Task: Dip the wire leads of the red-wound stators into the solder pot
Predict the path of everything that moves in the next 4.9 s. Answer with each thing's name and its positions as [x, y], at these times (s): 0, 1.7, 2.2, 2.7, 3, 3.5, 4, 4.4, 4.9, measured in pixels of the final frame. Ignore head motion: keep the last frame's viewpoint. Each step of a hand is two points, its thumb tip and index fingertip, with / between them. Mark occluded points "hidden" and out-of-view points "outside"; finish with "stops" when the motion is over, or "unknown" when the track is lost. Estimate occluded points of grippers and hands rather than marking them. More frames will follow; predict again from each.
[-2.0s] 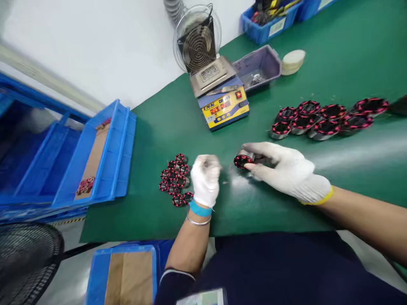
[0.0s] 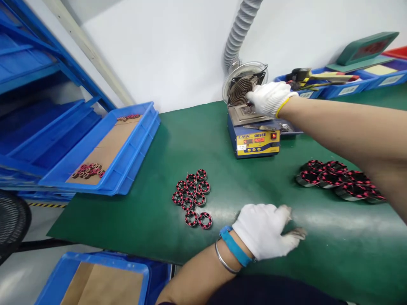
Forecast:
red-wound stator: [251, 101] [254, 94] [240, 177] [259, 118] [260, 97] [258, 104] [258, 104] [273, 103] hidden
red-wound stator: [204, 187] [204, 187] [204, 187] [204, 187] [205, 186] [228, 184] [232, 185] [235, 186] [246, 192]
left hand: [302, 234]/[284, 214] [286, 206]/[263, 183] [251, 188]/[224, 171] [256, 190]/[232, 167] [246, 187]/[223, 168] [266, 200]/[249, 175] [249, 191]/[233, 183] [245, 191]/[233, 183] [261, 200]/[237, 179]
right hand: [255, 100]/[254, 98] [249, 100]/[255, 91] [241, 181]/[234, 174] [256, 124]/[259, 117] [259, 99]/[265, 93] [255, 105]/[262, 99] [254, 105]/[261, 98] [274, 106]/[280, 100] unknown

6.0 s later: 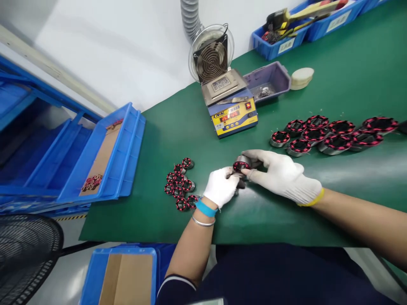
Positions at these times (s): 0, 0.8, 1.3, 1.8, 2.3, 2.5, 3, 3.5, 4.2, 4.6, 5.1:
red-wound stator: [241, 166] [244, 165] [244, 160] [217, 59] [217, 72] [214, 65] [216, 156] [234, 73] [229, 75] [230, 73] [237, 69]
red-wound stator: [188, 163] [188, 163] [188, 163] [188, 163] [188, 163] [188, 163] [188, 163] [187, 163] [204, 160] [220, 159] [222, 163]
left hand: [237, 176]/[241, 175] [214, 165]/[220, 173] [239, 168]/[234, 178] [266, 181]/[250, 176] [271, 184]/[253, 175] [261, 175]/[244, 162] [226, 165]/[211, 153] [224, 163]/[201, 153] [237, 168]/[217, 150] [236, 167]/[222, 156] [234, 168]/[224, 164]
right hand: [242, 170]/[241, 154] [243, 169]/[242, 155] [244, 164]/[243, 150] [215, 66]/[224, 52] [216, 75]/[223, 64] [211, 74]/[221, 59] [213, 154]/[218, 154] [231, 74]/[238, 65] [226, 77]/[233, 72] [225, 74]/[237, 71] [234, 68]/[242, 70]

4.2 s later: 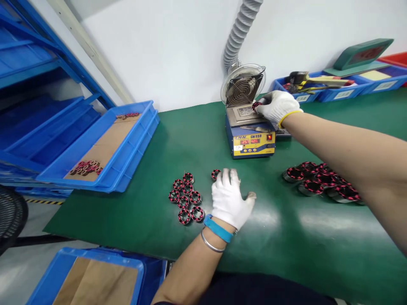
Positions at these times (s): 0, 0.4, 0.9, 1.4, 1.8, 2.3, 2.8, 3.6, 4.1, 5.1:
red-wound stator: [258, 106] [260, 104] [269, 104] [279, 145] [288, 178] stops
red-wound stator: [216, 175] [233, 178] [233, 182] [237, 188] [244, 191] [251, 192] [251, 194] [261, 194] [262, 191] [255, 95]
left hand: [250, 192]/[232, 169] [249, 191]/[236, 177] [246, 192]/[235, 184] [248, 194]/[229, 176] [255, 199]/[241, 178] [262, 201]/[247, 184] [254, 201]/[251, 181] [254, 189]/[247, 201] [266, 201]/[257, 208] [286, 215]/[266, 206]
right hand: [255, 107]/[261, 105] [256, 104]/[264, 105] [268, 102]/[271, 105] unknown

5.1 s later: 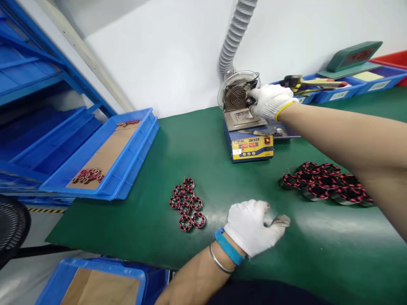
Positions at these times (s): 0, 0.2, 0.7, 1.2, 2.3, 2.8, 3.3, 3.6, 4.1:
red-wound stator: [251, 100] [249, 104] [254, 108] [248, 146] [240, 165] [253, 185] [253, 125] [253, 99] [251, 103]
left hand: [288, 219]/[267, 211] [290, 224]/[268, 213] [282, 210]/[260, 192] [274, 205]/[250, 183] [255, 195]/[231, 176] [263, 199]/[242, 185] [265, 204]/[262, 205] [273, 211]/[262, 205] [276, 213]/[264, 205]
right hand: [250, 107]/[251, 97] [247, 111]/[248, 101] [253, 110]/[258, 97] [249, 149]/[250, 130] [241, 163]/[241, 144] [251, 182]/[248, 174] unknown

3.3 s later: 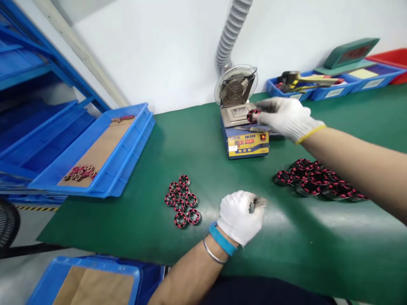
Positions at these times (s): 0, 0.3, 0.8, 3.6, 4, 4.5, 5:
red-wound stator: [250, 121] [250, 94] [248, 99] hidden hidden hidden hidden
flat metal scraper: [252, 130] [252, 130] [252, 130] [251, 131] [250, 130] [260, 99] [257, 105]
left hand: [259, 201]/[256, 202] [267, 207]/[256, 201] [270, 209]/[258, 201] [272, 209]/[260, 199] [268, 207]/[258, 197] stops

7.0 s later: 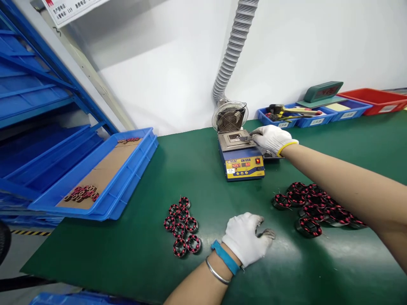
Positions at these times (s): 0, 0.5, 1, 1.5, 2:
flat metal scraper: [246, 138] [243, 141] [242, 140] [245, 140] [268, 137]
right hand: [254, 137]/[251, 135] [249, 142]/[249, 141] [248, 141]/[247, 140] [251, 141]/[250, 142] [273, 139]/[274, 139]

